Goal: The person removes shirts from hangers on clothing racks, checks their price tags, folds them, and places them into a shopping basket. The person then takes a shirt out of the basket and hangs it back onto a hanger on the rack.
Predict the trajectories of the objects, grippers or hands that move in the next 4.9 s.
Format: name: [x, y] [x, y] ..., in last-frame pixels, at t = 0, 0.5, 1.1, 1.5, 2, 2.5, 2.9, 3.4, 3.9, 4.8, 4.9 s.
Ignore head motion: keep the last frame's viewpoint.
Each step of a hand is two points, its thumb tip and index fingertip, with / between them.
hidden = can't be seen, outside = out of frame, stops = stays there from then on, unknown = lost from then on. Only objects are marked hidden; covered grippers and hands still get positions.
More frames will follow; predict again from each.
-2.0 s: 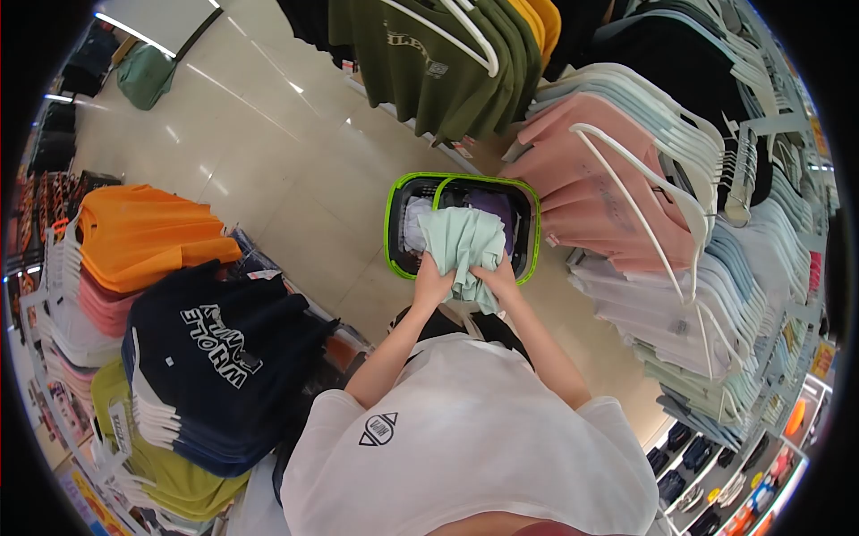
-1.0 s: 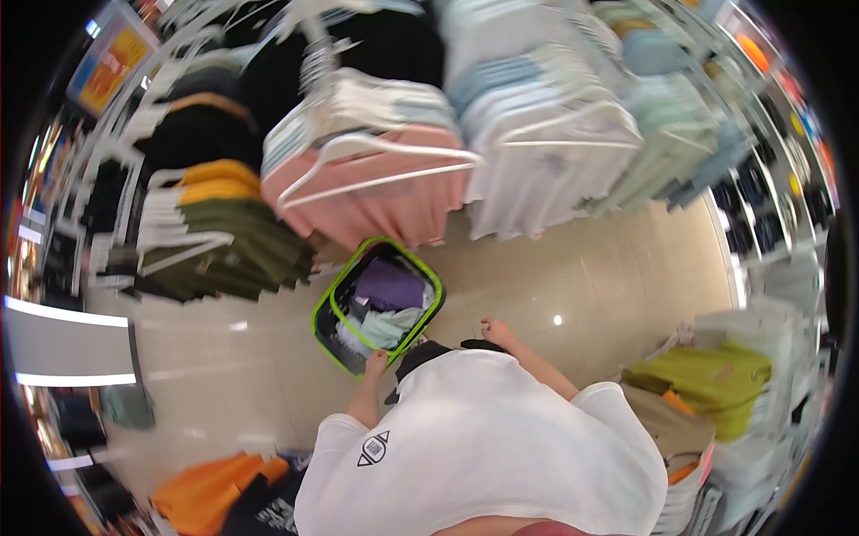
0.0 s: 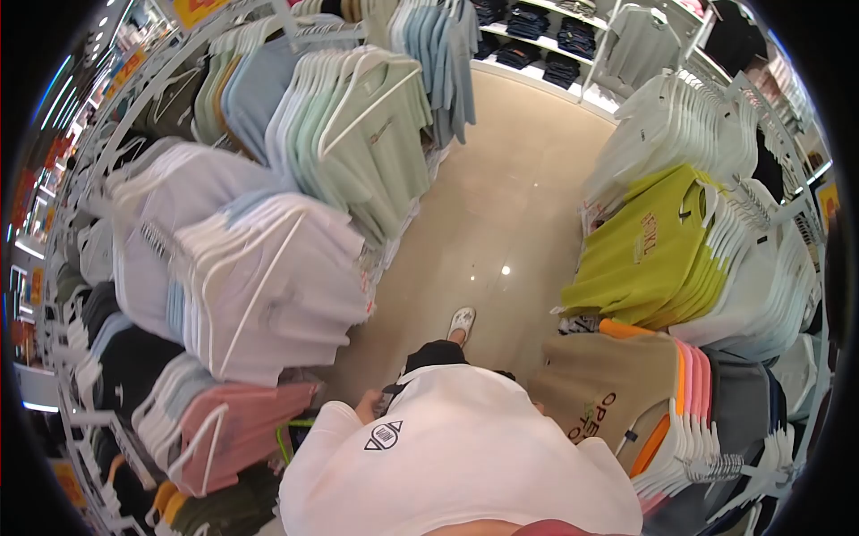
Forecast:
light blue shirt: [459, 70] [459, 70] [459, 70] [459, 70] [459, 70] [459, 63] [464, 73] [463, 55] [458, 52] stops
left hand: [383, 392]/[386, 394] [440, 255]/[439, 254] [472, 186]/[469, 187] [493, 104]/[490, 103] [470, 21]/[471, 16] [452, 26]/[445, 25] [454, 37]/[448, 38] [467, 22]/[461, 19] [476, 15]/[475, 12] [485, 11]/[469, 14] [485, 10]/[468, 14]
right hand: [526, 397]/[527, 396] [552, 274]/[554, 272] [591, 238]/[590, 242] [550, 105]/[547, 105] [469, 15]/[464, 11] [457, 30]/[451, 29] [453, 37]/[443, 35] [470, 13]/[466, 13] [475, 13]/[475, 11] [469, 4]/[464, 7] [470, 4]/[465, 7]

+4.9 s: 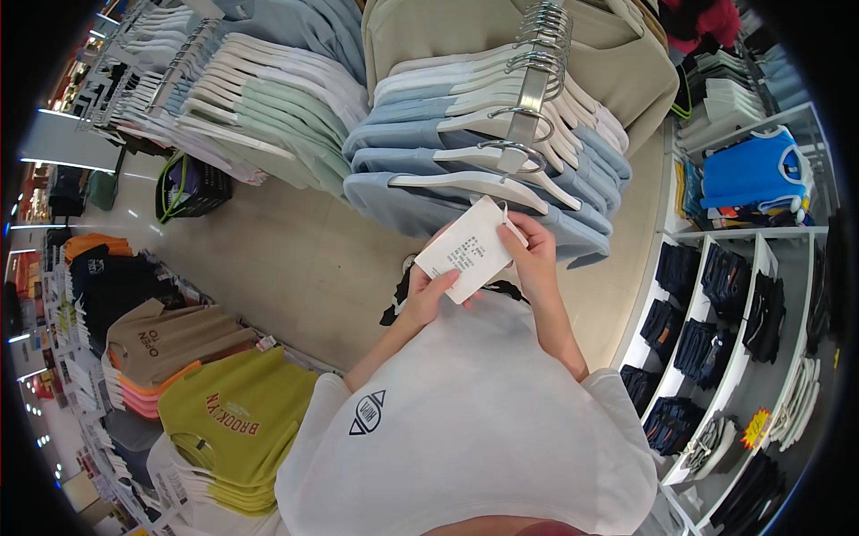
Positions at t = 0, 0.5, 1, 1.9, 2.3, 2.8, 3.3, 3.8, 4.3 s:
left hand: [456, 274]/[453, 225] [451, 278]/[447, 226] [442, 281]/[434, 227] [389, 258]/[393, 218] [396, 282]/[395, 226] [401, 294]/[395, 231] [414, 268]/[407, 227] [439, 285]/[440, 263] [510, 352]/[512, 337]
right hand: [501, 230]/[496, 216] [492, 238]/[488, 223] [475, 234]/[481, 205] [406, 253]/[414, 234] [415, 255]/[419, 234] [436, 239]/[439, 199] [453, 239]/[459, 207] [483, 218]/[480, 206] [541, 266]/[549, 256]

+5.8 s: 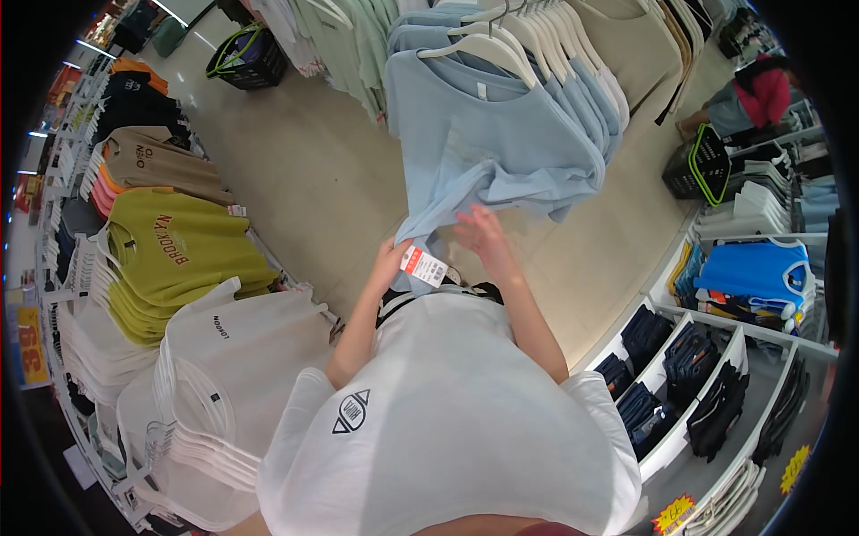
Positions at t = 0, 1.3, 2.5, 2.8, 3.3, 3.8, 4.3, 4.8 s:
light blue shirt: [481, 154] [469, 157] [437, 144] [397, 135] [349, 145] [351, 144] [354, 131] [360, 125]
left hand: [411, 238]/[417, 243] [416, 223]/[420, 218] [405, 245]/[413, 239] [360, 219]/[366, 223] [307, 223]/[321, 228] [306, 225]/[317, 231] [305, 214]/[314, 221] [310, 204]/[319, 212]
right hand: [491, 213]/[476, 204] [429, 267]/[424, 264] [416, 232]/[405, 232] [379, 214]/[375, 212] [355, 210]/[340, 216] [357, 205]/[336, 216] [350, 191]/[332, 206] [355, 179]/[336, 198]

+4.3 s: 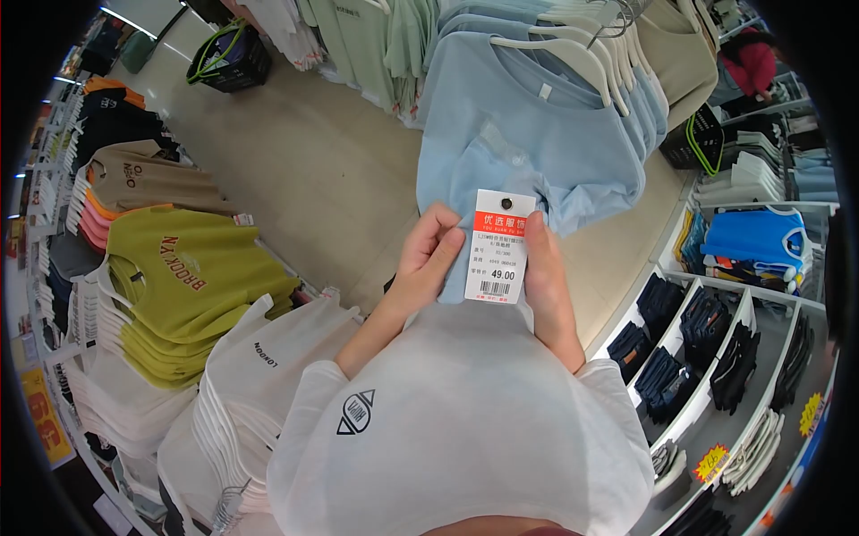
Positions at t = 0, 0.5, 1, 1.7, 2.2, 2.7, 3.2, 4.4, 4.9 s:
light blue shirt: [521, 141] [517, 133] [540, 130] [571, 94] [558, 108] [587, 113] [544, 109] [533, 100] [532, 111]
white plastic hanger: [564, 51] [564, 51] [564, 51] [564, 51] [564, 51] [564, 51] [564, 73] [563, 71] [580, 88]
left hand: [458, 232]/[461, 238] [455, 218]/[460, 226] [503, 203]/[499, 206] [587, 132]/[583, 127] [634, 183]/[631, 177] [571, 64]/[561, 41] [555, 56]/[528, 44] [551, 57]/[520, 41] [554, 74]/[526, 61]
right hand: [540, 211]/[486, 221] [534, 196]/[484, 210] [539, 206]/[541, 214] [618, 139]/[624, 118] [633, 179]/[632, 173] [638, 184]/[631, 190] [632, 171]/[620, 186] [630, 193]/[609, 197] [619, 179]/[605, 186]

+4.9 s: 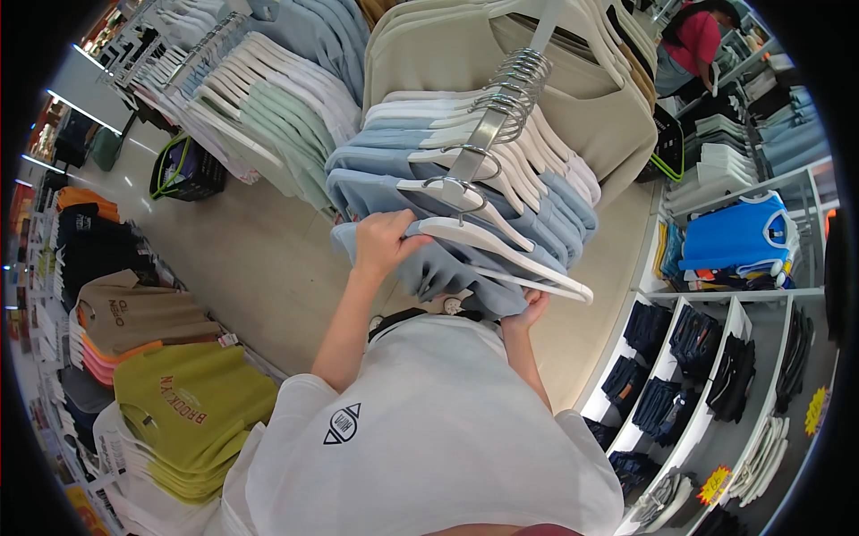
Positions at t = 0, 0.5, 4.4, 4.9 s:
light blue shirt: [432, 265] [420, 287] hidden [298, 357]
white plastic hanger: [472, 237] [469, 237] [375, 190] [375, 190]
left hand: [434, 242]/[405, 227] [365, 268]/[348, 260] unknown
right hand: [550, 289]/[533, 304] [470, 262]/[468, 286] unknown

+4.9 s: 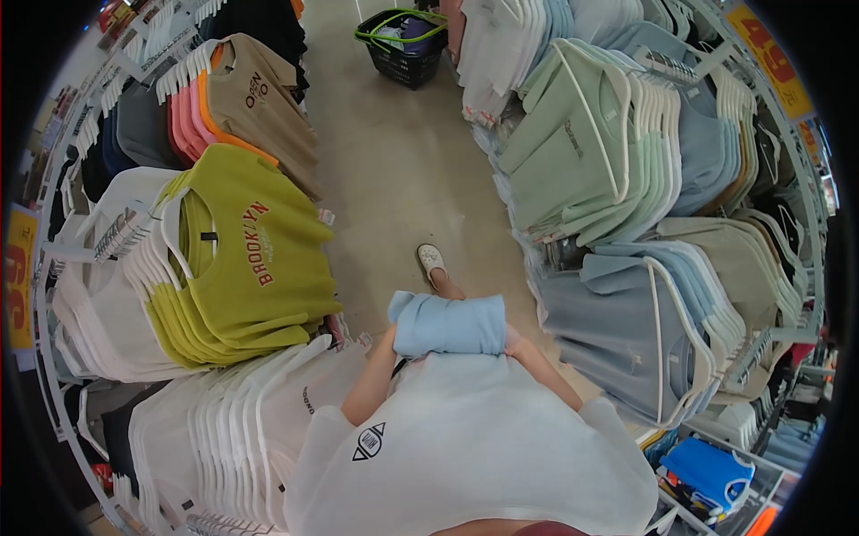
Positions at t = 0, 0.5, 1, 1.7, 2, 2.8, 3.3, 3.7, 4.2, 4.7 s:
light blue shirt: [448, 324] [421, 269] [387, 224] [386, 118] [398, 107] [402, 56] [402, 33] [381, 26] stops
left hand: [437, 314]/[437, 313] [417, 230]/[416, 234] [375, 156]/[389, 166] [348, 58]/[350, 63] [368, 41]/[370, 43] outside outside [376, 22]/[376, 24] [413, 37]/[412, 39] [418, 27]/[416, 32]
right hand: [477, 308]/[463, 314] [455, 207]/[437, 217] [400, 157]/[396, 156] [370, 43]/[375, 45] [385, 30]/[392, 32] outside outside [428, 28]/[432, 32] [427, 16]/[428, 20] [436, 27]/[436, 31]

